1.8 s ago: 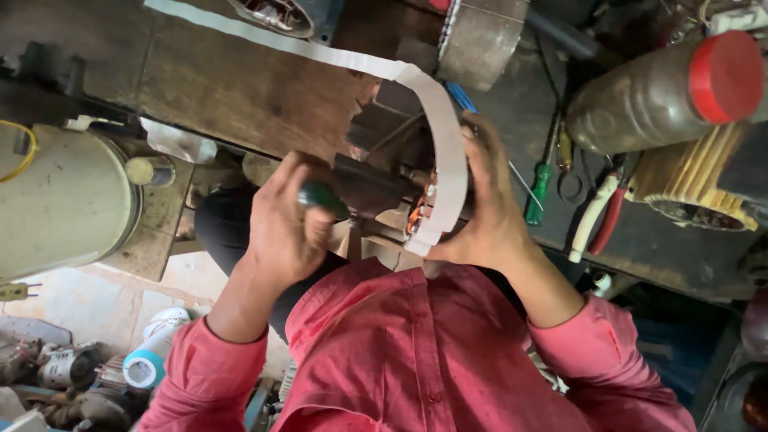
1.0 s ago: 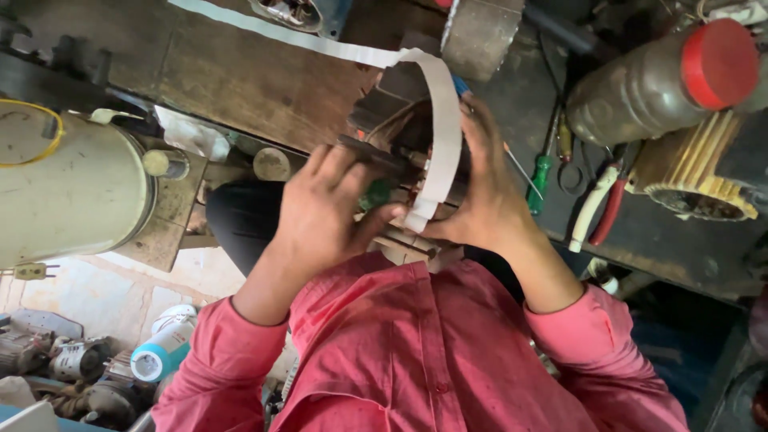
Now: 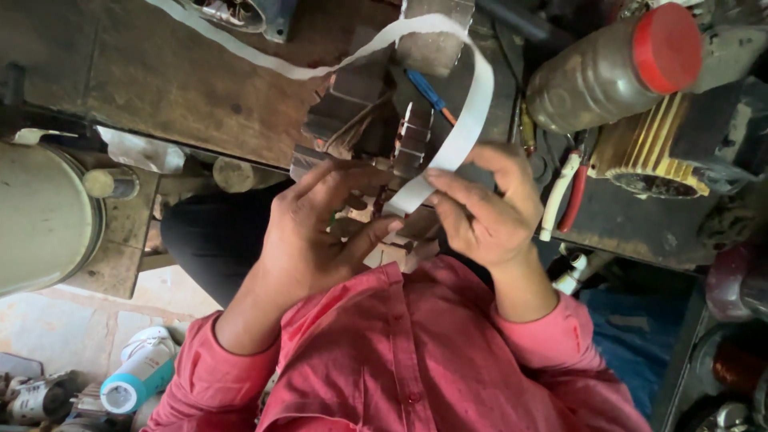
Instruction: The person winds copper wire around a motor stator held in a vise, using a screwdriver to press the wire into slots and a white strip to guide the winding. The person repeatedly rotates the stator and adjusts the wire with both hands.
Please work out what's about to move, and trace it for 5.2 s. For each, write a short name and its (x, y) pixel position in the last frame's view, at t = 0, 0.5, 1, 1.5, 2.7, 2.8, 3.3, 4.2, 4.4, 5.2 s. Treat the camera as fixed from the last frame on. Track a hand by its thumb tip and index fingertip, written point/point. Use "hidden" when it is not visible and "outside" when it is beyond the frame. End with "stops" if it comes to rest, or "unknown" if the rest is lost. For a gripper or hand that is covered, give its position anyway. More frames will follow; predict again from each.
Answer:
long white insulation strip: (450, 26) (428, 51) (402, 34) (401, 48) (392, 50) (388, 56) (367, 43) (426, 128) (383, 79) (383, 79)
round stator with copper coils: (408, 162) (389, 165) (376, 161) (387, 163) (406, 160) (407, 160) (404, 152) (399, 175) stops
left hand: (399, 220)/(381, 176) (408, 222)/(381, 173) (403, 222)/(375, 159) (393, 179)/(383, 140) (394, 185)/(400, 160) (392, 184)/(399, 159) (384, 196)/(382, 156) (393, 214)/(396, 191) (385, 234)/(372, 208) (405, 220)/(402, 220)
right hand: (432, 188)/(435, 172) (442, 188)/(451, 177) (445, 195)/(475, 181) (459, 196)/(518, 175) (462, 192)/(482, 181) (461, 190)/(478, 187) (453, 203)/(467, 188) (430, 179)/(481, 147) (450, 208)/(486, 183) (459, 212)/(444, 212)

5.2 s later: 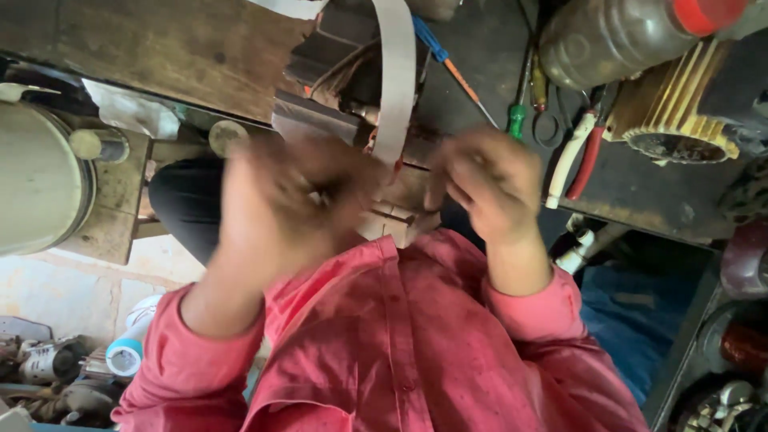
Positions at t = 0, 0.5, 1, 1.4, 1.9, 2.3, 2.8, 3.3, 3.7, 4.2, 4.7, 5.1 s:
left hand: (393, 171)/(390, 171) (360, 140)/(354, 123) (418, 291)/(408, 274) (379, 140)/(377, 128) (395, 274)/(410, 250) (391, 316)/(407, 278) (291, 181)/(280, 181) (326, 137)/(310, 139) (370, 154)/(363, 121) (348, 112)/(344, 112) (355, 142)/(349, 127) (366, 129)/(358, 124)
right hand: (458, 169)/(441, 170) (460, 199)/(451, 182) (482, 230)/(488, 235) (504, 168)/(498, 151) (428, 295)/(415, 265) (432, 252)/(419, 257) (404, 176)/(398, 162) (436, 142)/(426, 132) (521, 209)/(506, 199) (505, 139)/(489, 133) (520, 144)/(506, 141) (472, 131)/(462, 133)

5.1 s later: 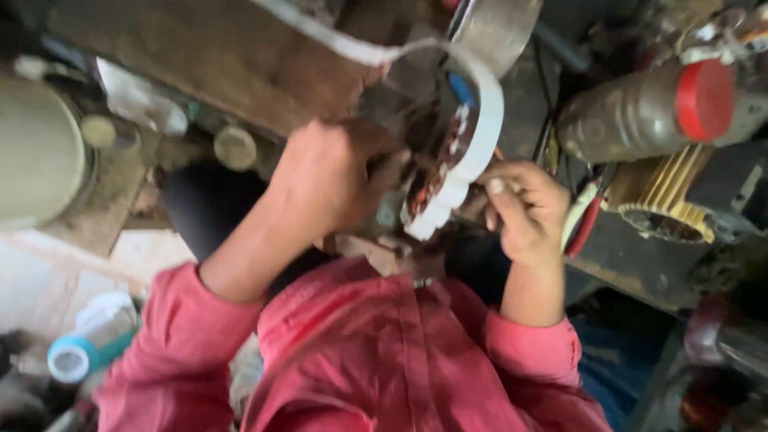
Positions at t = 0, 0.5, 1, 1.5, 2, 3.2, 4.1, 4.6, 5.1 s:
green-handled screwdriver: (390, 211) (390, 211) (390, 211) (371, 222) (171, 48) (258, 66) (258, 66) hidden hidden
thin orange and blue blade tool: (463, 94) (463, 94) (463, 94) (463, 94) (463, 94) (463, 94) (463, 94) (686, 190) (670, 76)
round stator with copper coils: (442, 174) (442, 174) (442, 174) (442, 174) (442, 174) (448, 175) (462, 168) (471, 168) (472, 165)
left hand: (431, 184)/(423, 177) (417, 177)/(420, 162) (403, 194)/(391, 174) (367, 235)/(370, 205) (123, 68)/(120, 58) (416, 171)/(438, 180) (445, 241)/(404, 175) (455, 239)/(417, 177) (457, 240)/(428, 183)
right hand: (505, 194)/(494, 193) (510, 203)/(497, 199) (545, 239)/(541, 241) (641, 317)/(652, 312) (630, 310)/(646, 320) (603, 298)/(564, 242) (545, 187)/(553, 173) (667, 181)/(664, 179) (559, 135)/(565, 119)

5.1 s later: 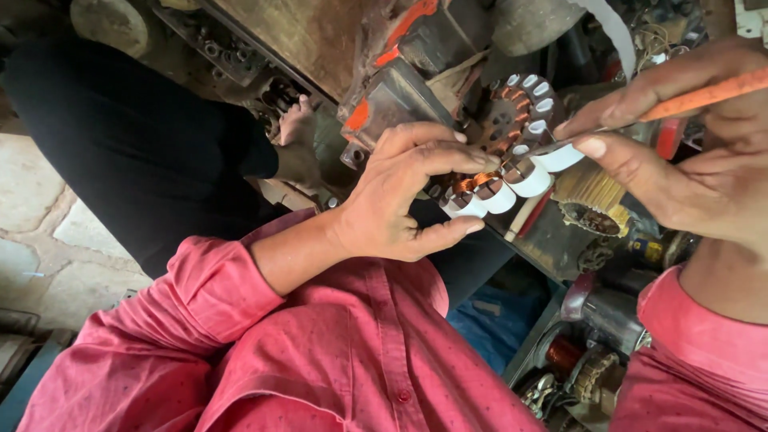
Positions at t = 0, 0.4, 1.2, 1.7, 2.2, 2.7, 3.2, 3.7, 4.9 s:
thin orange and blue blade tool: (684, 104) (676, 103) (669, 52) (677, 53) (683, 39) (695, 90) (696, 90) (680, 92) (676, 77)
left hand: (475, 223)/(475, 160) (475, 224)/(476, 164) (478, 221)/(477, 162) (478, 224)/(476, 161) (478, 221)/(492, 167) (473, 218)/(486, 153) (473, 220)/(485, 159) stops
right hand: (601, 137)/(612, 123) (581, 135)/(584, 112) (590, 119)/(623, 71) (594, 111)/(629, 65) (597, 111)/(638, 53) (607, 123)/(632, 85) (606, 135)/(645, 95) (584, 130)/(629, 83) (585, 119)/(627, 82)

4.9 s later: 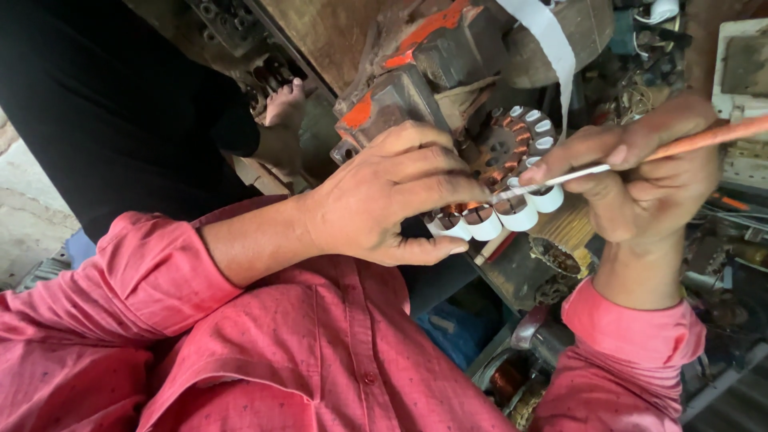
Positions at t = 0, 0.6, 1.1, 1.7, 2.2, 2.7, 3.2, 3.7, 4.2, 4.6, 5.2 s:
thin orange and blue blade tool: (666, 150) (697, 248) (466, 177) (505, 183) stops
round stator with copper coils: (504, 172) (498, 174) (471, 166) (484, 182) stops
thin copper wire: hidden hidden hidden hidden (418, 182) (423, 189) (428, 197) (434, 204) (453, 216) (472, 228) (446, 164)
left hand: (454, 247)/(478, 191) (450, 245)/(483, 189) (406, 219)/(434, 170) (403, 284)/(437, 265) (413, 139)/(403, 132) (439, 162)/(437, 145) (424, 188)/(462, 172) (389, 188)/(428, 166) (453, 246)/(444, 256) (469, 328)/(495, 321) (432, 167)/(420, 172)
right hand: (578, 170)/(622, 144) (709, 216)/(713, 206) (453, 186)/(467, 182) (426, 323)/(423, 326) (463, 198)/(438, 190) (484, 274)/(484, 275) (497, 296)/(503, 283) (439, 235)/(434, 237) (468, 222)/(455, 208) (485, 313)/(476, 310) (460, 195)/(464, 198)

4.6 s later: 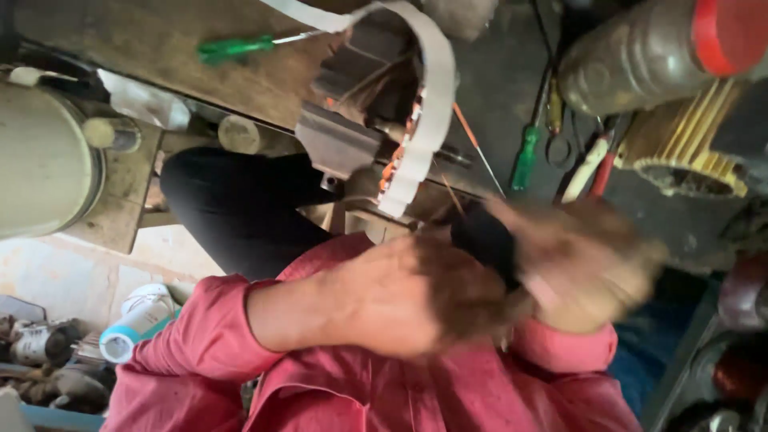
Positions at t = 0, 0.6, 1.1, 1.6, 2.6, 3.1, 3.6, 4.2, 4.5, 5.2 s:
thin copper wire: (451, 194) (407, 144) (405, 144) (417, 134) hidden hidden hidden hidden hidden hidden
left hand: (474, 307)/(500, 291) (389, 155)/(388, 165) (397, 158)/(391, 170) (390, 151)/(383, 154) (484, 272)/(479, 259) (477, 314)/(514, 287) (458, 299)/(469, 272) (369, 147)/(359, 154) (421, 292)/(420, 289) (391, 125)/(387, 123)
right hand: (527, 286)/(520, 286) (450, 166)/(442, 167) (457, 162)/(453, 164) (505, 165)/(495, 155) (626, 257)/(619, 275) (585, 271)/(561, 268) (516, 229)/(499, 224) (472, 178)/(460, 167) (490, 235)/(479, 242) (518, 188)/(505, 165)

